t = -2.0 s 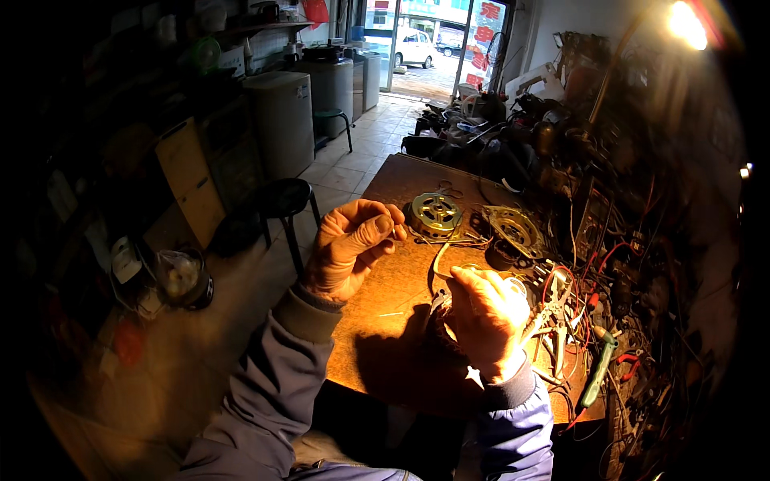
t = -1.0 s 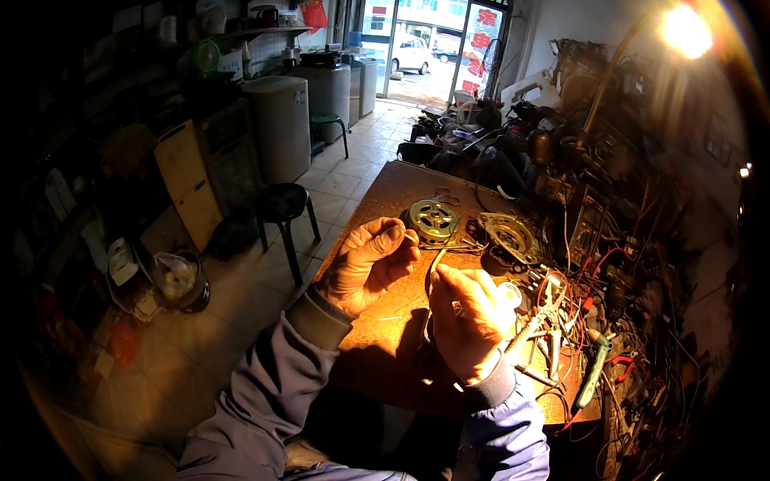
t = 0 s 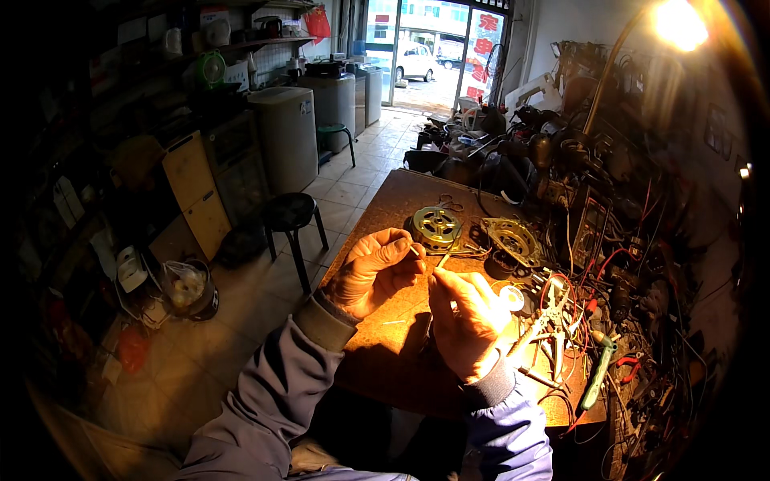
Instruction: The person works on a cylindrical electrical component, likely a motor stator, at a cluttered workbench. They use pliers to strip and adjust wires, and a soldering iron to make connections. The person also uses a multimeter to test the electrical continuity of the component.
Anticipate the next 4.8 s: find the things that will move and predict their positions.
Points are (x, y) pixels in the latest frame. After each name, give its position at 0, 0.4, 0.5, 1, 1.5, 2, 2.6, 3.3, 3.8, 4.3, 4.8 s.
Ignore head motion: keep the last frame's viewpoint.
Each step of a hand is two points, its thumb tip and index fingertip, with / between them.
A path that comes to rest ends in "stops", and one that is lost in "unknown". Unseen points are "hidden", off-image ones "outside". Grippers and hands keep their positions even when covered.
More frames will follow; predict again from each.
thin copper wire: (422, 255) (422, 256) (422, 257) (424, 262) (423, 266) (424, 271) (428, 274) (427, 268) (409, 253) (410, 257) (416, 280)
left hand: (399, 236)/(408, 238) (400, 237)/(409, 239) (400, 237)/(408, 238) (405, 247)/(414, 246) (410, 254)/(414, 251) (411, 258)/(415, 255) (421, 268)/(422, 267) (414, 256)/(414, 263) (390, 237)/(392, 252) (383, 236)/(386, 249) (368, 246)/(384, 251)
right hand: (433, 283)/(440, 271) (433, 284)/(440, 271) (433, 284)/(440, 271) (433, 285)/(439, 270) (426, 288)/(435, 275) (431, 288)/(436, 281) (431, 288)/(437, 277) (437, 290)/(444, 278) (478, 323)/(481, 316) (485, 340)/(490, 329) outside/(481, 470)

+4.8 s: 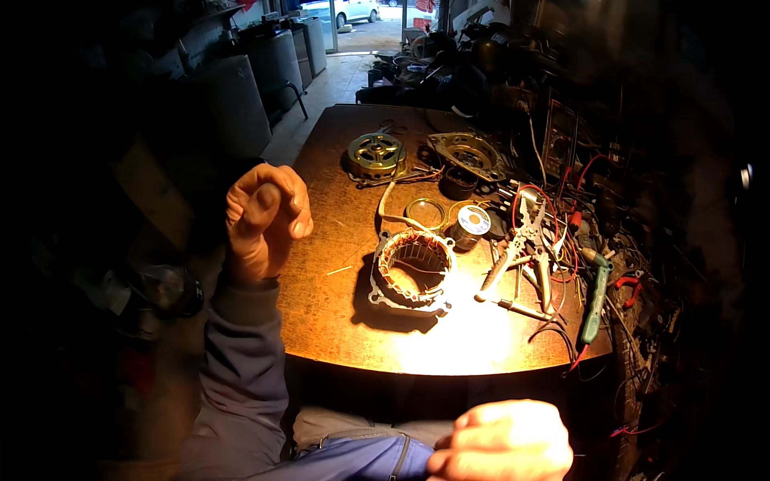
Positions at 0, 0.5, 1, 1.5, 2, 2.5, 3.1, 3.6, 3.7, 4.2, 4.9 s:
thin copper wire: (331, 219) (337, 220) (383, 248) (376, 242) (382, 245) (383, 248) (378, 248) (368, 241) (366, 238) (361, 213) (355, 217)
left hand: (258, 191)/(287, 192) (272, 192)/(300, 166) (412, 276)/(414, 244) (405, 256)/(403, 247) (412, 265)/(413, 251) (416, 265)/(414, 257) (414, 267)/(418, 260) (415, 263)/(414, 255) (417, 265)/(415, 257) (423, 268)/(420, 262) (423, 267)/(418, 261)
right hand: (439, 478)/(445, 460) outside (480, 260)/(480, 243) (451, 276)/(451, 257) (443, 282)/(437, 266) (443, 283)/(435, 267) (442, 284)/(436, 267) (435, 278)/(440, 257) (428, 279)/(432, 257) (431, 275)/(436, 263) (435, 275)/(436, 264)

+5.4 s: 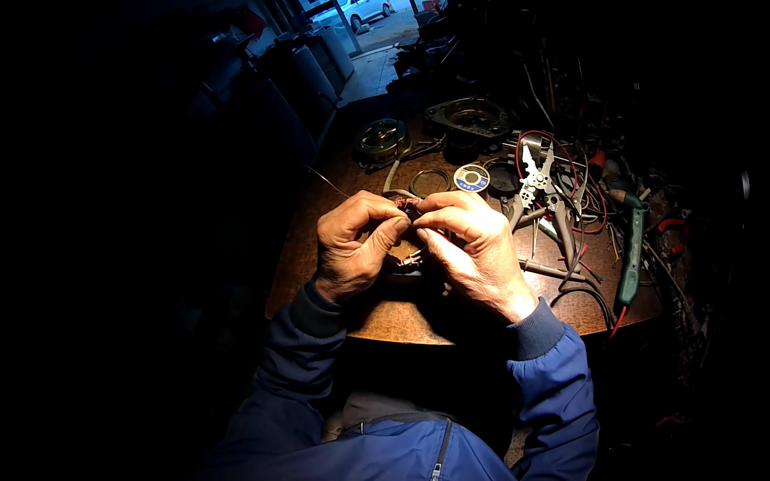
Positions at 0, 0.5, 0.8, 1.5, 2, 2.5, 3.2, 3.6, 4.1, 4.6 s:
motor stator with copper windings: (405, 243) (405, 243) (405, 243) (405, 243) (405, 243) (405, 243) (428, 247) stops
thin copper wire: (337, 189) (339, 186) (348, 185) (323, 213) hidden hidden hidden hidden hidden (383, 303)
left hand: (407, 221)/(402, 217) (406, 220)/(402, 216) (408, 228)/(404, 213) (420, 241)/(422, 228) (428, 241)/(426, 230) (431, 241)/(426, 236) (426, 261)/(419, 230) (419, 250)/(422, 237) (423, 248)/(421, 244) (430, 238)/(419, 239)
right hand: (424, 233)/(420, 224) (431, 227)/(424, 220) (459, 216)/(447, 202) (445, 241)/(443, 218) (468, 259)/(456, 238) (478, 266)/(452, 240) (462, 267)/(443, 235) (462, 259)/(449, 233) stops

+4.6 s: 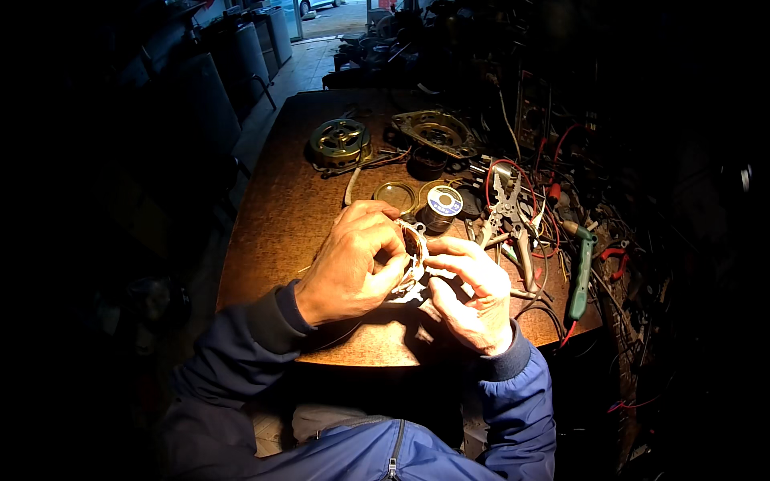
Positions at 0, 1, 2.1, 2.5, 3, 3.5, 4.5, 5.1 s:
thin copper wire: (355, 327) (370, 312) hidden hidden hidden hidden hidden hidden
left hand: (404, 259)/(393, 260) (403, 265)/(399, 264) (391, 278)/(392, 271) (390, 270)/(380, 271) (388, 277)/(389, 269) (387, 280)/(390, 273) (396, 278)/(400, 268) (400, 276)/(397, 271)
right hand: (435, 282)/(429, 260) (435, 283)/(428, 260) (437, 279)/(429, 257) (436, 278)/(428, 257) (436, 277)/(428, 256) (426, 289)/(410, 252) (427, 292)/(412, 267) (425, 291)/(410, 267)

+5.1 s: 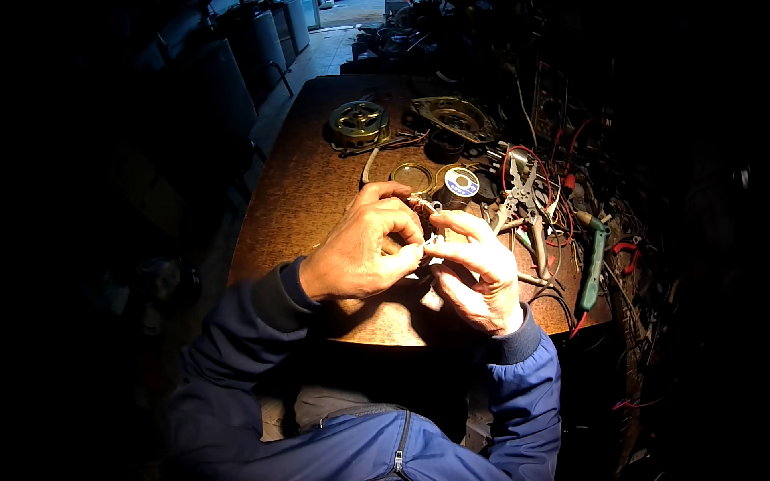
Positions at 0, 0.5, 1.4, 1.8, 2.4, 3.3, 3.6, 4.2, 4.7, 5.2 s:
motor stator with copper windings: (421, 236) (418, 236) (402, 235) (412, 235) (423, 250) (413, 253) (409, 255) (410, 253) (406, 265) (407, 268)
left hand: (415, 254)/(412, 249) (407, 251)/(404, 250) (387, 202)/(392, 179) (382, 223)/(379, 195) (420, 232)/(433, 211) (393, 225)/(394, 204) (412, 221)/(418, 205) (405, 229)/(414, 206) (391, 241)/(386, 218) (395, 240)/(391, 216)
right hand: (439, 270)/(426, 244) (436, 271)/(427, 244) (416, 285)/(434, 292) (453, 257)/(458, 253) (460, 245)/(462, 231) (455, 254)/(470, 221) (437, 235)/(447, 208) (437, 258)/(462, 249) (433, 248)/(442, 223) (420, 241)/(420, 215)

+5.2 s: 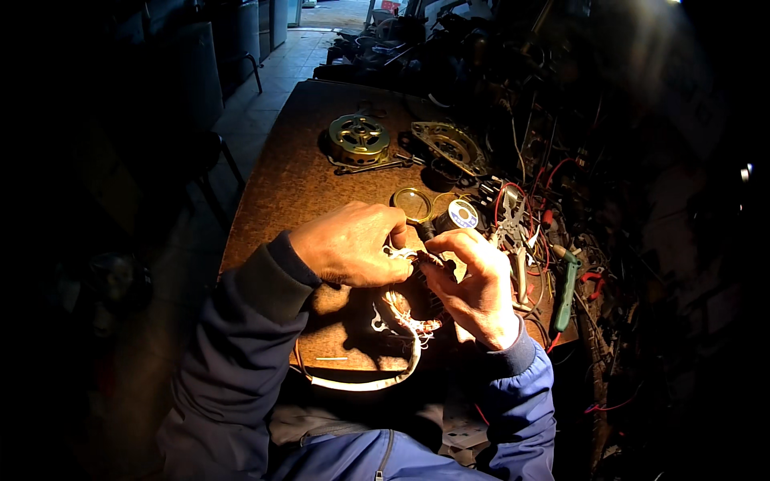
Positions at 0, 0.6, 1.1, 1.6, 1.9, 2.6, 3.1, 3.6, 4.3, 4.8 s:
left hand: (404, 268)/(395, 242) (405, 267)/(395, 244) (403, 266)/(393, 247) (399, 262)/(396, 250) (397, 262)/(394, 249) (390, 259)/(386, 243) (399, 265)/(393, 248) (416, 254)/(405, 238) (437, 237)/(434, 243) (435, 224)/(432, 232)
right hand: (427, 269)/(431, 245) (422, 266)/(426, 257) (425, 264)/(424, 258) (424, 268)/(430, 263) (426, 260)/(435, 260) (423, 255)/(435, 252) (432, 253)/(439, 255) (482, 290)/(487, 292) (481, 312)/(486, 307) (506, 318)/(512, 314)

